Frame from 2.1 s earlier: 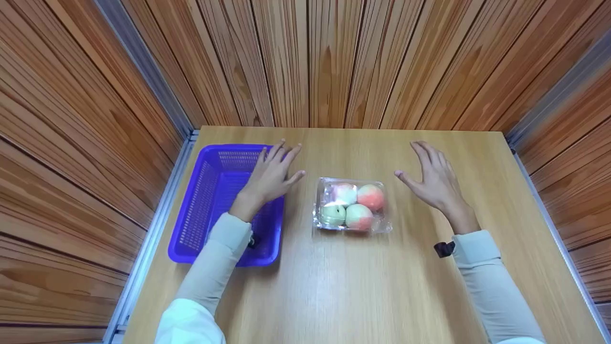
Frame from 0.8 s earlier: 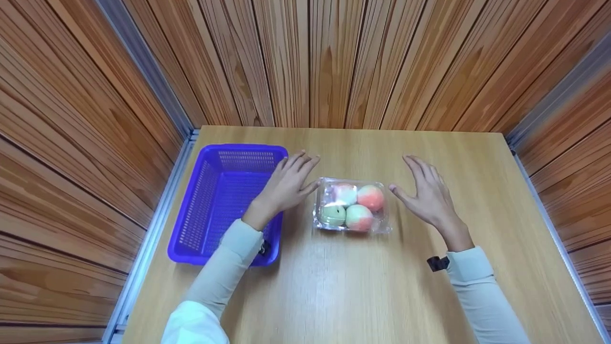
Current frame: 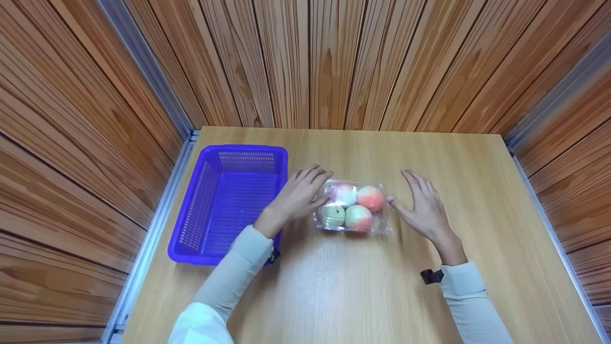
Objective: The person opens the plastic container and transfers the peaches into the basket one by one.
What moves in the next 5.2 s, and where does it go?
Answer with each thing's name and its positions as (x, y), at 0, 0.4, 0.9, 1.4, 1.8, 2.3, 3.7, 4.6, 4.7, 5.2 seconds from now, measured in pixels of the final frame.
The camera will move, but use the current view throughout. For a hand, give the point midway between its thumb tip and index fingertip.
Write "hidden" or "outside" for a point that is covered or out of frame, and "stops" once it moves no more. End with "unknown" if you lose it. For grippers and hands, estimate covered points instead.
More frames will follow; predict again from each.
left hand: (336, 185) (341, 192) (348, 199) (349, 207) (351, 211) stops
right hand: (400, 186) (397, 194) (394, 201) (390, 210) (387, 215) stops

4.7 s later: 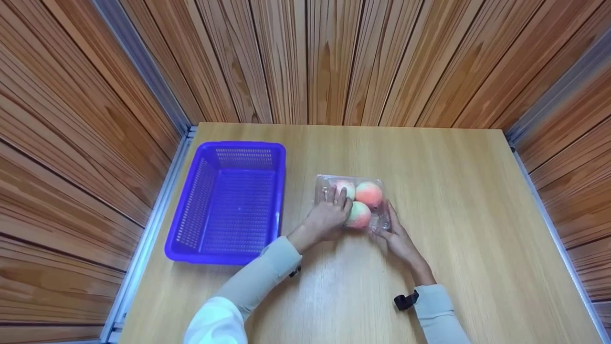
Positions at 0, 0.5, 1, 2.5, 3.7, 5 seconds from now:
left hand: (350, 211) (350, 211) (350, 209) (353, 210) (352, 189) (352, 173)

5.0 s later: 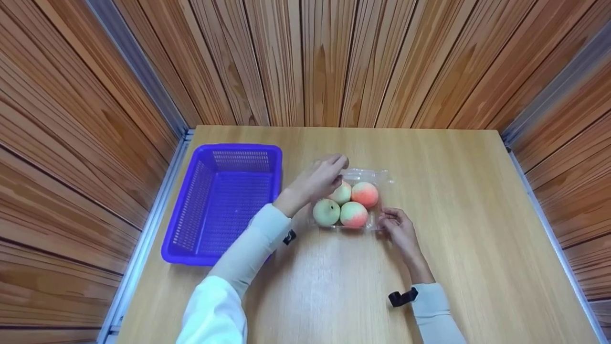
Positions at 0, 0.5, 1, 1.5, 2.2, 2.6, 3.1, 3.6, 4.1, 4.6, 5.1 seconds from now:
left hand: (347, 174) (351, 165) (349, 155) (343, 151) (346, 158) (349, 168) (350, 181) (349, 192) (346, 200) (344, 205) (341, 210)

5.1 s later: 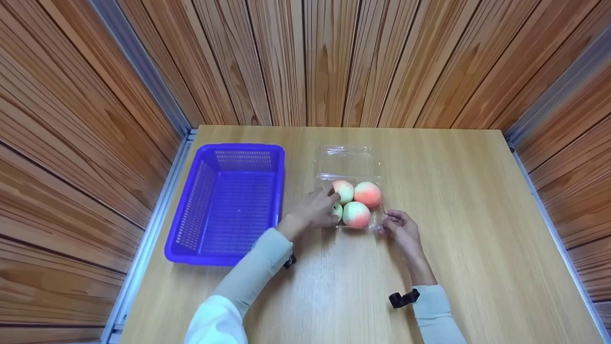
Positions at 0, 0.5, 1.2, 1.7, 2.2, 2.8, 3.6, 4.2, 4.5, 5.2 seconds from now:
pale green peach: (331, 212) (331, 212) (332, 212) (331, 211) (331, 212) (331, 211) (332, 209) (331, 205) (330, 201) (331, 194)
left hand: (343, 210) (342, 211) (344, 210) (345, 209) (345, 210) (344, 208) (344, 207) (343, 203) (342, 201) (343, 193)

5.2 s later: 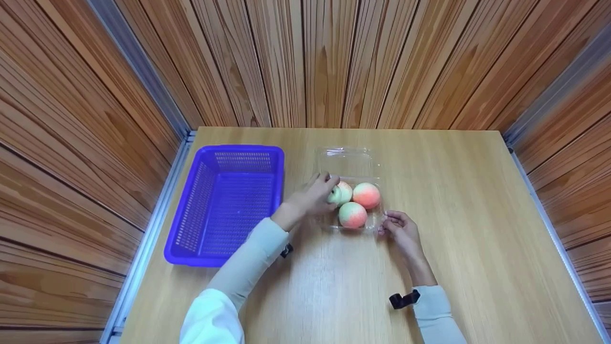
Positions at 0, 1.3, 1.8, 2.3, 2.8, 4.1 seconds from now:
pale green peach: (330, 195) (330, 179) (329, 176) (326, 174) (322, 170) (309, 162)
left hand: (343, 194) (341, 180) (340, 178) (339, 176) (335, 172) (321, 164)

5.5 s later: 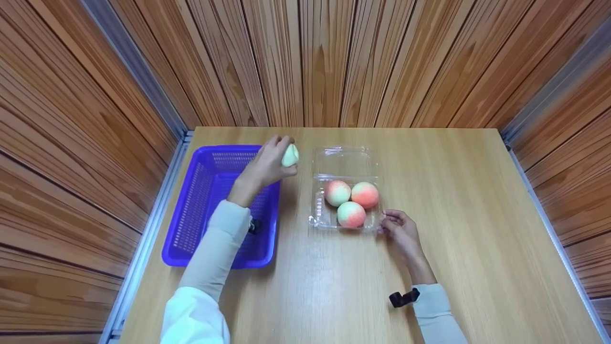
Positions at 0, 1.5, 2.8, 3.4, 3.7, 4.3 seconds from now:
pale green peach: (287, 155) (264, 151) (259, 155) (258, 160) (259, 162) (257, 167)
left hand: (299, 157) (275, 153) (271, 156) (269, 160) (269, 161) (266, 167)

